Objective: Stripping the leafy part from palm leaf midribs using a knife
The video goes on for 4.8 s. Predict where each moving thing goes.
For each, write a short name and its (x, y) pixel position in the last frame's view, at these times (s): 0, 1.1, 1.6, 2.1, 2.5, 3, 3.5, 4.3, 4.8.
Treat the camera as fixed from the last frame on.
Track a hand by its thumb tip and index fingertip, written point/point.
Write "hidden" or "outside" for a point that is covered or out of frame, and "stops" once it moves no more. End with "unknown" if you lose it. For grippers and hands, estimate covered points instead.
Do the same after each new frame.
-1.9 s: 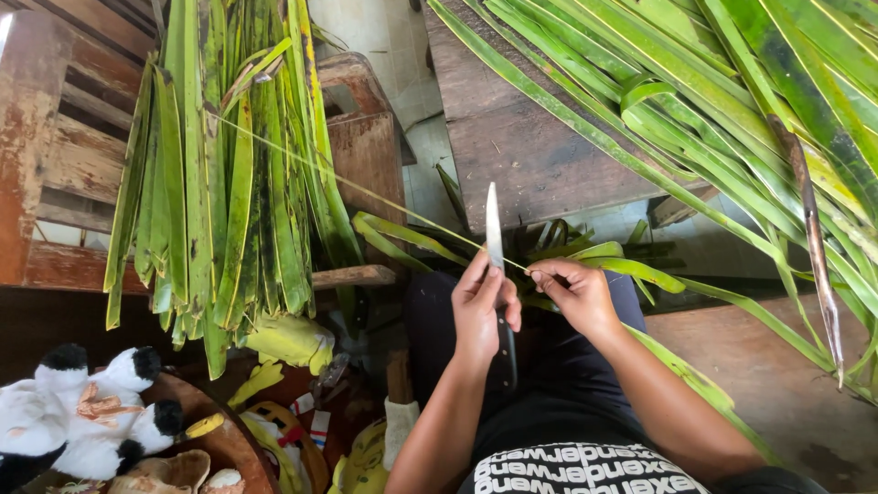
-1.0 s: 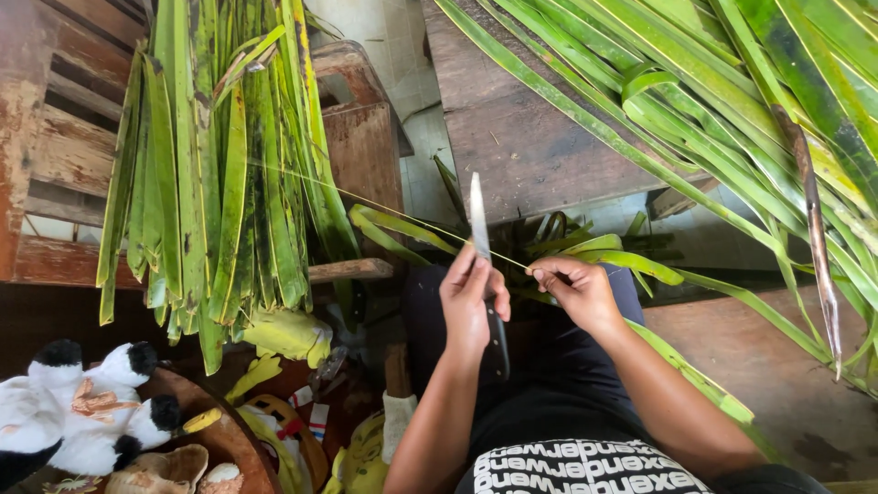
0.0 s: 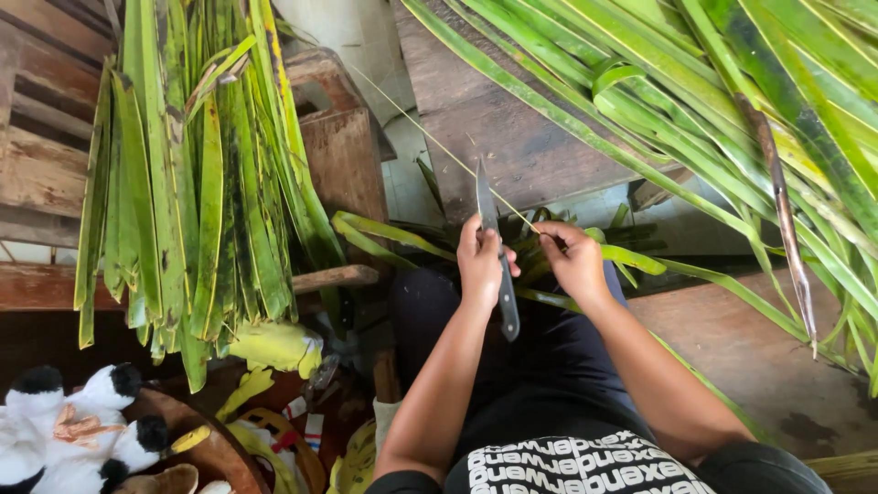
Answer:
black-handled knife: (495, 250) (510, 250) (493, 268) (507, 288) (506, 287) (486, 282) (499, 286) (504, 285) (490, 281)
thin palm leaf midrib: (460, 162) (446, 184) (446, 187) (414, 209) (413, 208) (416, 219) (427, 224) (441, 219) (441, 230)
left hand: (491, 231)/(486, 214) (511, 239)/(506, 211) (491, 257)/(493, 244) (509, 276)/(502, 237) (509, 276)/(501, 236) (485, 266)/(479, 230) (499, 274)/(492, 237) (507, 272)/(496, 234) (489, 267)/(479, 232)
right hand: (540, 236)/(534, 225) (525, 236)/(522, 232) (524, 243)/(520, 240) (515, 260)/(511, 256) (515, 261)/(511, 259) (513, 263)/(511, 263) (514, 262)/(511, 263) (509, 259)/(508, 259) (517, 264)/(515, 265)

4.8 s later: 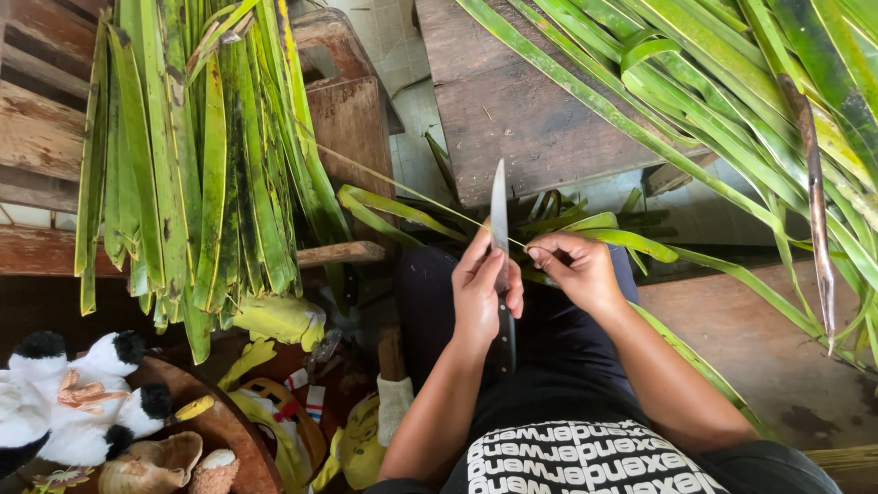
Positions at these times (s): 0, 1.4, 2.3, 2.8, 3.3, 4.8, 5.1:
thin palm leaf midrib: (453, 211) (529, 247) (584, 257) (586, 258) (594, 267) (650, 300) (651, 307)
right hand: (530, 249)/(529, 251) (526, 244)/(521, 242) (535, 236)/(529, 232) (538, 235)/(533, 231) (533, 239)/(526, 234) (535, 241)/(536, 242) (533, 249)/(533, 248)

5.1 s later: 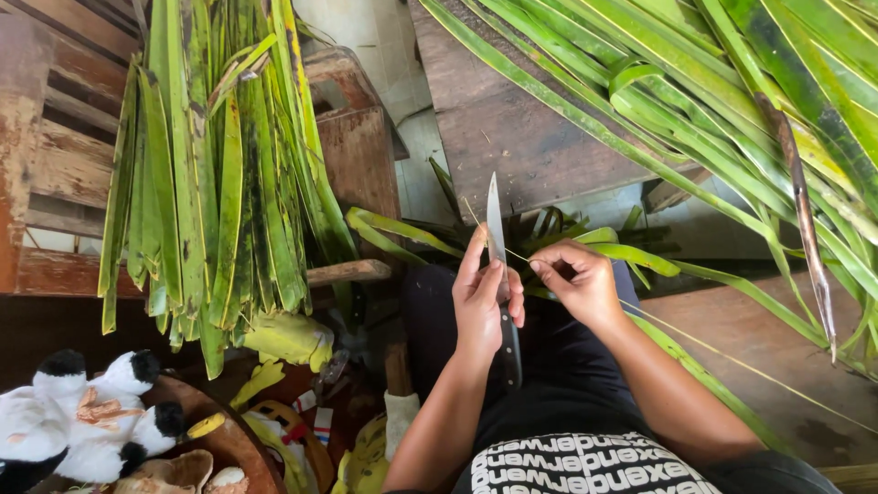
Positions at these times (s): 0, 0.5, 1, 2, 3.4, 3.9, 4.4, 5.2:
black-handled knife: (501, 280) (510, 284) (493, 279) (482, 277) (491, 280) (505, 286) (514, 290) (488, 291)
thin palm leaf midrib: (648, 316) (645, 329) (648, 333) (649, 331) (672, 322) (661, 320) (662, 335) (642, 347)
left hand: (499, 264)/(483, 225) (510, 272)/(494, 228) (488, 264)/(474, 225) (481, 262)/(462, 222) (489, 264)/(475, 223) (504, 270)/(492, 230) (515, 277)/(498, 230) (489, 277)/(486, 235)
right hand: (532, 264)/(532, 263) (515, 244)/(510, 244) (516, 251)/(510, 249) (520, 248)/(516, 243) (528, 250)/(526, 249) (530, 251)/(527, 250) (532, 245)/(526, 246) (519, 260)/(514, 265)

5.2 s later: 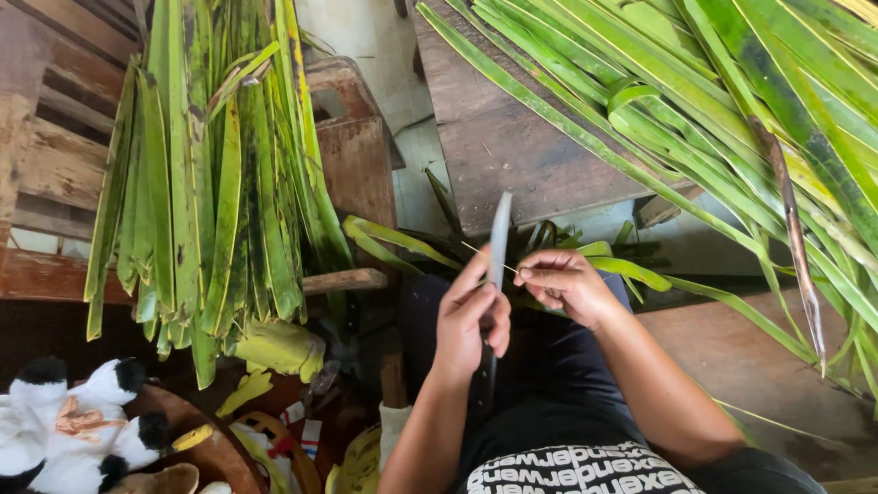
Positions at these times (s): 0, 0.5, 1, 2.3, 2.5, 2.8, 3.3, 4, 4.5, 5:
thin palm leaf midrib: (645, 360) (623, 329) (619, 310) (606, 298) (602, 298) (610, 296) (608, 291) (583, 283) stops
left hand: (494, 288)/(490, 245) (486, 283)/(478, 240) (491, 287)/(478, 245) (494, 275)/(481, 241) (496, 276)/(483, 241) (501, 279)/(492, 244) (494, 280)/(486, 246) (482, 273)/(469, 240) (508, 284)/(503, 248) (494, 274)/(488, 244)
right hand: (522, 271)/(517, 277) (525, 276)/(522, 275) (523, 269)/(519, 262) stops

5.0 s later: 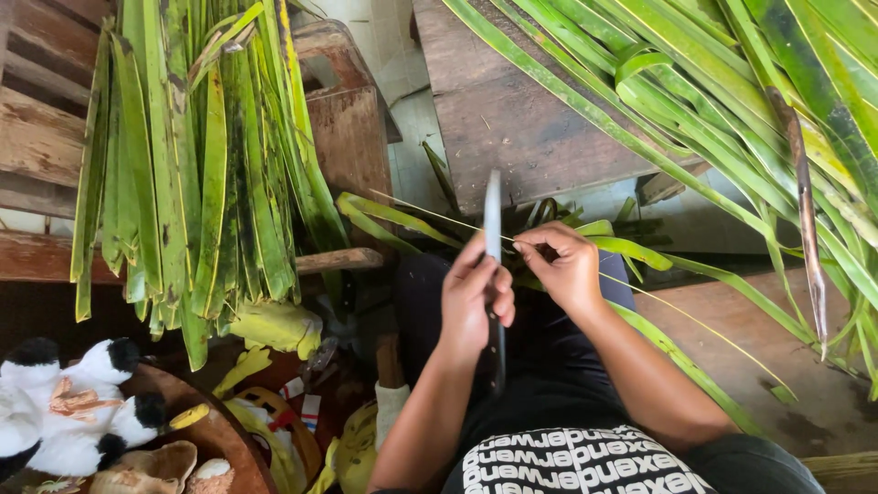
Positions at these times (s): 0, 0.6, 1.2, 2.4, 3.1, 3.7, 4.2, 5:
black-handled knife: (494, 281) (505, 280) (493, 281) (491, 280) (501, 281) (511, 292) (503, 288) (512, 297)
thin palm leaf midrib: (587, 269) (565, 260) (562, 261) (540, 254) (529, 250) (491, 234) (479, 230) (457, 214)
left hand: (493, 258)/(487, 226) (506, 262)/(493, 222) (492, 260)/(480, 224) (491, 260)/(476, 223) (500, 262)/(486, 226) (515, 274)/(499, 233) (502, 268)/(490, 229) (517, 281)/(505, 235)

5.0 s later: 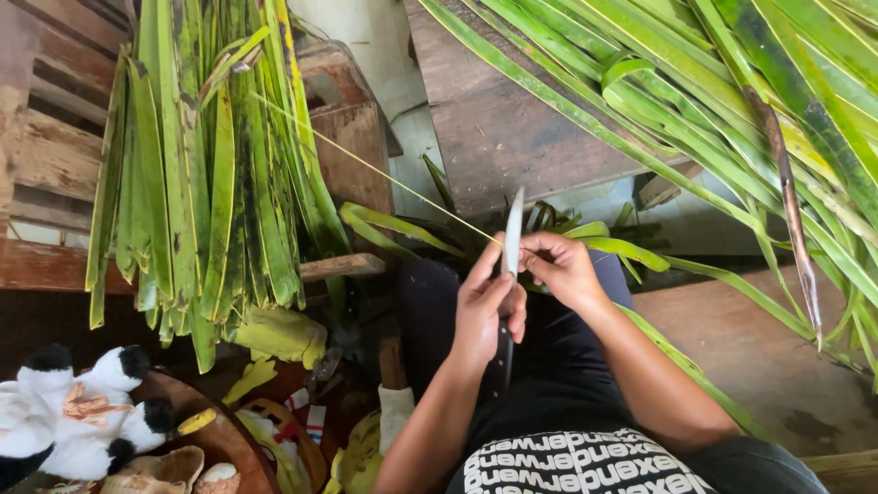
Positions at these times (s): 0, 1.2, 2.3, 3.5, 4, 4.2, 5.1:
black-handled knife: (508, 292) (491, 286) (484, 276) (486, 271) (488, 274) (494, 276) (487, 273)
thin palm leaf midrib: (453, 215) (464, 226) (485, 233) (514, 240) (514, 243) (519, 247) (524, 249)
left hand: (511, 277)/(499, 234) (494, 269)/(481, 231) (483, 260)/(468, 221) (485, 253)/(470, 220) (487, 256)/(472, 221) (495, 258)/(484, 222) (484, 256)/(468, 223)

